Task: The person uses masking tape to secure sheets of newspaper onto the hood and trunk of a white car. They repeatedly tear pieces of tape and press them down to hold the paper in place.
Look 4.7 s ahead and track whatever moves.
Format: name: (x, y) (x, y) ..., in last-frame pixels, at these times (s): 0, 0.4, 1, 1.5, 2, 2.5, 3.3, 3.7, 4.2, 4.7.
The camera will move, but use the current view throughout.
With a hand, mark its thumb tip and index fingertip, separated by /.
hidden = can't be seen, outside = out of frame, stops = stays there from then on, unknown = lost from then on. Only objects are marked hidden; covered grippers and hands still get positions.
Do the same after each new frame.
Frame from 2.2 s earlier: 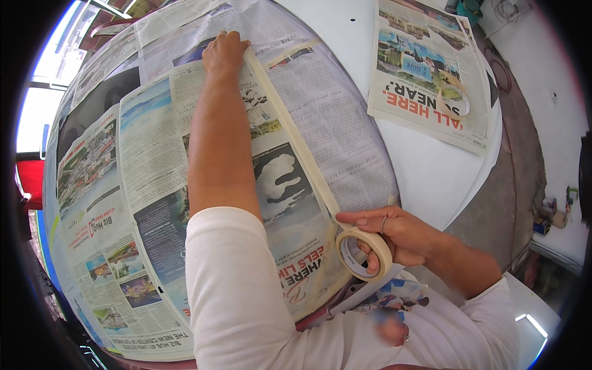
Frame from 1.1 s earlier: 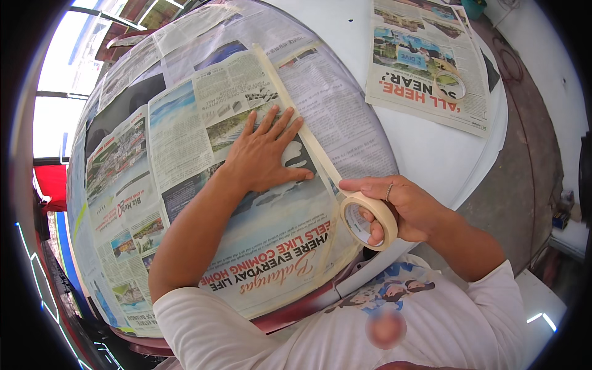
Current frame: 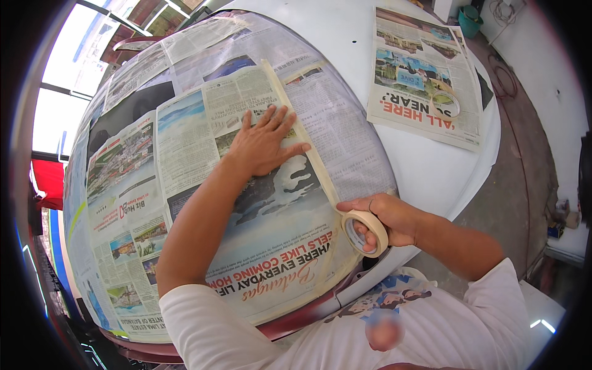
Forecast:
roll of beige masking tape: (364, 233) (366, 238) (362, 239) (363, 230) (364, 236) (396, 280) (397, 276) (394, 272) (405, 261) (414, 234)
left hand: (307, 148)/(292, 114) (280, 89)/(264, 72) (275, 75)/(259, 63) (333, 184)/(326, 146) (335, 201)/(322, 155) (337, 201)/(322, 154) (346, 213)/(320, 151) (356, 238)/(360, 184) (360, 240)/(362, 193) (359, 233)/(362, 192)
right hand: (348, 205)/(349, 223) (354, 208)/(341, 221) (351, 212)/(338, 217) (350, 199)/(336, 211) (368, 208)/(356, 202) (400, 267)/(388, 245) (375, 270)/(362, 266) (367, 259)/(375, 271) (383, 255)/(382, 250) (379, 251)/(376, 246)

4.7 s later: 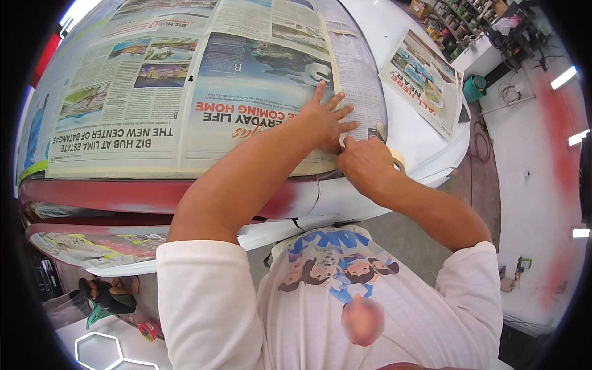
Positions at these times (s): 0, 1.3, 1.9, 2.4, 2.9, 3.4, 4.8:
roll of beige masking tape: (395, 161) (364, 140) (422, 171) (461, 196) (445, 202) (432, 196) (418, 191)
left hand: (342, 154)/(354, 125) (318, 154)/(343, 127) (338, 167)/(349, 126) (331, 170)/(347, 123) (324, 168)/(344, 131) (325, 168)/(359, 148) (352, 173)/(363, 167)
right hand: (359, 169)/(357, 166) (346, 172)/(345, 173) (416, 136)/(422, 136) (473, 178)/(471, 179) (458, 186)/(454, 188) (440, 179)/(437, 182) (421, 173)/(418, 177)

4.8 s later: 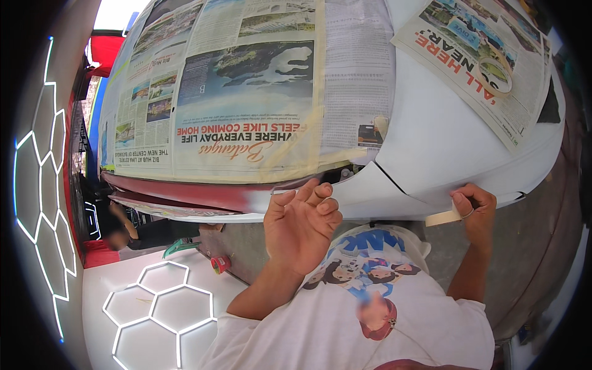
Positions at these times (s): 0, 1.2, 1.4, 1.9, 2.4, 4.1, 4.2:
roll of beige masking tape: (444, 218) (459, 209) (460, 212) (463, 200) (438, 200) (221, 257) (215, 258)
left hand: (289, 193)/(321, 183) (303, 202)/(311, 176) (311, 194)/(317, 169) (326, 172)/(334, 169) (378, 220)/(379, 177) (210, 251)/(203, 247) (198, 250)/(193, 245)
right hand: (456, 193)/(453, 197) (473, 178)/(470, 183) (474, 180)/(471, 186) (478, 164)/(476, 172) (449, 175)/(447, 171) (228, 271)/(213, 239) (225, 268)/(203, 243)

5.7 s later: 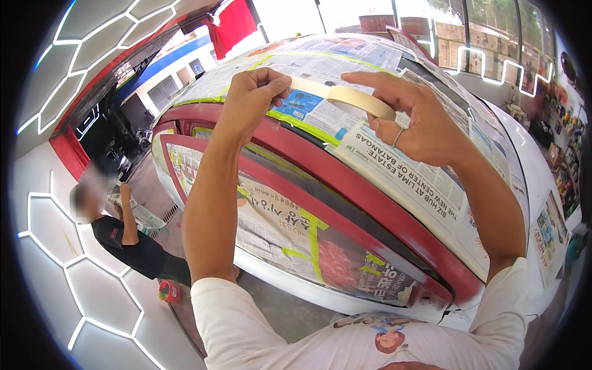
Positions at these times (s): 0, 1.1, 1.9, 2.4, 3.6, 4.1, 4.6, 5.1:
roll of beige masking tape: (361, 103) (366, 152) (372, 163) (373, 166) (378, 164) (379, 165) stops
left hand: (286, 77)/(287, 85) (281, 120)/(275, 121) (278, 122)/(274, 125) (279, 122)/(273, 125) (283, 118)/(277, 122) (284, 118)/(278, 121) (255, 112)/(259, 107) (269, 128)/(277, 126)
right hand: (379, 127)/(347, 82) (353, 139)/(345, 138) (357, 146)/(357, 151) (360, 149)/(356, 154) (363, 146)/(353, 146) (362, 148)/(353, 147) stops

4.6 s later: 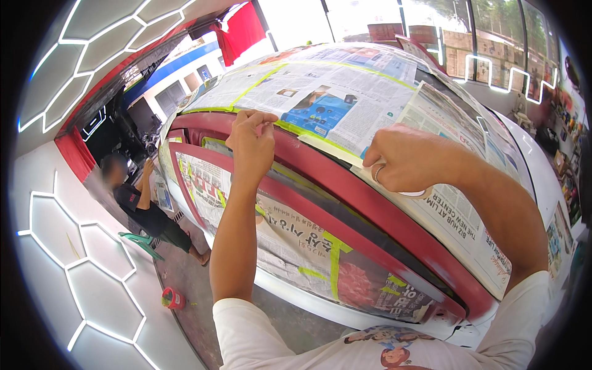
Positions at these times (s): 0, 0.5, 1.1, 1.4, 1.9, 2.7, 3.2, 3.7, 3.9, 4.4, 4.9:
roll of beige masking tape: (407, 190) (408, 191) (409, 190) (410, 190) (409, 191) (411, 188) (406, 182) (416, 192) (416, 190) stops
left hand: (274, 125)/(277, 120) (289, 143)/(297, 140) (288, 135)/(298, 141) (288, 135)/(298, 139) (286, 134)/(298, 128) (315, 173)/(320, 144) (329, 189)/(342, 159) (332, 194)/(346, 161) (331, 190)/(347, 160) (330, 194)/(350, 165) (339, 204)/(361, 171)
right hand: (391, 171)/(379, 166) (392, 173)/(380, 168) (392, 174)/(378, 168) (392, 174)/(378, 169) (393, 175)/(377, 168) (389, 178)/(391, 183) (382, 176)/(389, 178) (390, 179)/(399, 193) (399, 180)/(384, 185) (404, 174)/(383, 180) (403, 174)/(407, 184)

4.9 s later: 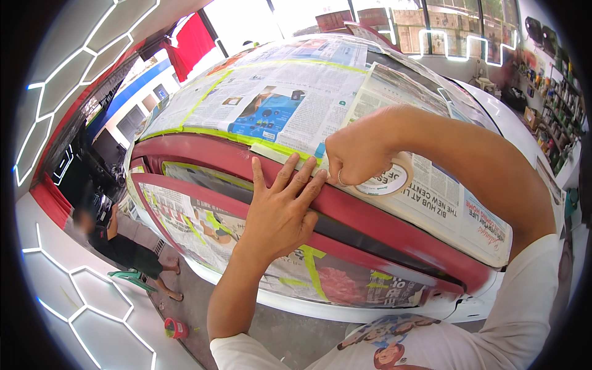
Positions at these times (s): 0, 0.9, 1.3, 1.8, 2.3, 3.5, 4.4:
roll of beige masking tape: (382, 176) (387, 174) (388, 174) hidden hidden (502, 252) (506, 271)
left hand: (301, 209)/(318, 170) (323, 206)/(332, 171) (326, 204)/(332, 169) (326, 202)/(333, 173) (284, 194)/(301, 153) (312, 177)/(317, 153) (238, 134)/(239, 92)
right hand: (364, 165)/(370, 175) (354, 170)/(369, 172) (351, 169)/(359, 165) (344, 172)/(345, 161) (449, 132)/(460, 131) (508, 243)/(512, 239) (517, 267)/(520, 263)

